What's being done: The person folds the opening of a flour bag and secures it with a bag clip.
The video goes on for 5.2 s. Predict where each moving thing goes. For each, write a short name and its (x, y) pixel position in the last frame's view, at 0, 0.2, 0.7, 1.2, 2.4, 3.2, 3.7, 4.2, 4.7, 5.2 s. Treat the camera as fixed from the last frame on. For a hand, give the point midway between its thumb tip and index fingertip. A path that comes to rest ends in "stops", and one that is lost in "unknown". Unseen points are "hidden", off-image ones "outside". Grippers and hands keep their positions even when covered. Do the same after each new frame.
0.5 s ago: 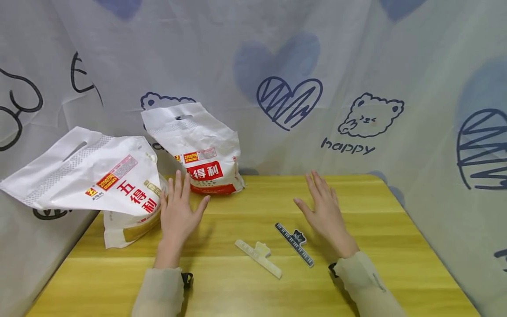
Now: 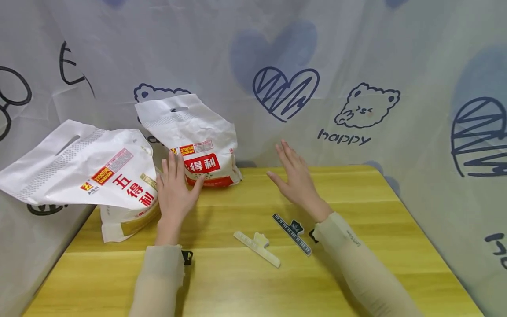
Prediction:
white flour bag with red label: (198, 144) (198, 144) (198, 144) (197, 144) (205, 145) (231, 147) (253, 150) (268, 155) (276, 157) (278, 156)

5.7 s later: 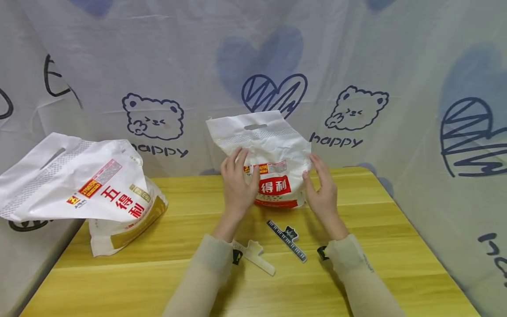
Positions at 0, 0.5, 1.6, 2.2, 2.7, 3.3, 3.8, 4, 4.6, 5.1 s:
left hand: (250, 157) (257, 130) (270, 120) (269, 124) (265, 131) (259, 139) (265, 143) (265, 139) stops
right hand: (303, 164) (311, 147) (300, 146) (302, 149) (301, 153) (298, 160) (298, 155) stops

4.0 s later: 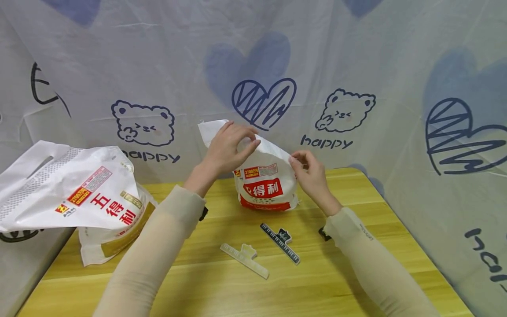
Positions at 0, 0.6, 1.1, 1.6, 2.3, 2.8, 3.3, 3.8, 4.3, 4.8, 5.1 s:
right hand: (288, 158) (286, 156) (286, 158) (287, 159) (290, 160) (291, 169) (283, 195) (280, 221) (278, 230) stops

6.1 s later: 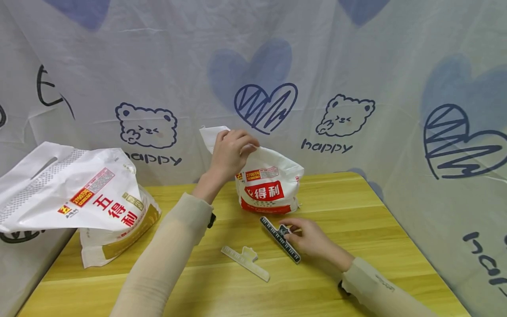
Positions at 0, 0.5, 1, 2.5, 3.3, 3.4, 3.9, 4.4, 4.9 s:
black bag clip: (281, 239) (279, 230) (280, 217) (300, 181) (291, 156) (290, 152) (288, 145) (285, 147) (282, 151)
right hand: (279, 226) (279, 221) (282, 211) (304, 178) (295, 152) (294, 150) (292, 144) (290, 145) (285, 148)

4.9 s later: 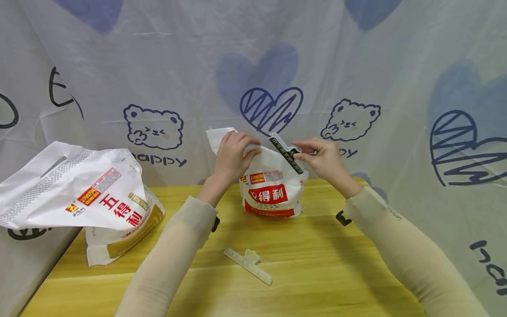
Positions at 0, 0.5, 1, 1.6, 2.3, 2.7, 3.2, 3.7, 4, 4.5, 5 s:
black bag clip: (287, 154) (282, 159) stops
left hand: (258, 147) (258, 146) (257, 147) (258, 148) (253, 147) (238, 152) (210, 156) (176, 168) (154, 176) (121, 191) (95, 207)
right hand: (290, 151) (286, 155) (283, 159) (281, 159) (284, 151) (289, 150) (280, 158) (253, 166) (235, 167) (205, 174) (190, 182)

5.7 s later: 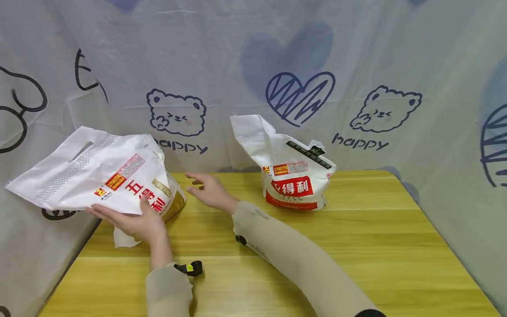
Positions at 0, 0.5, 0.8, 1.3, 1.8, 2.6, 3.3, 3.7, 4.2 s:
white flour bag with gold band: (124, 185) (125, 185) (125, 185) (133, 178) (144, 172) (172, 164) (194, 164) stops
left hand: (123, 198) (123, 198) (123, 196) (132, 190) (145, 185) (165, 179) (184, 179) stops
right hand: (188, 180) (173, 176) (166, 177) (174, 177) (182, 177) (202, 182) (218, 189) (221, 191) (223, 190)

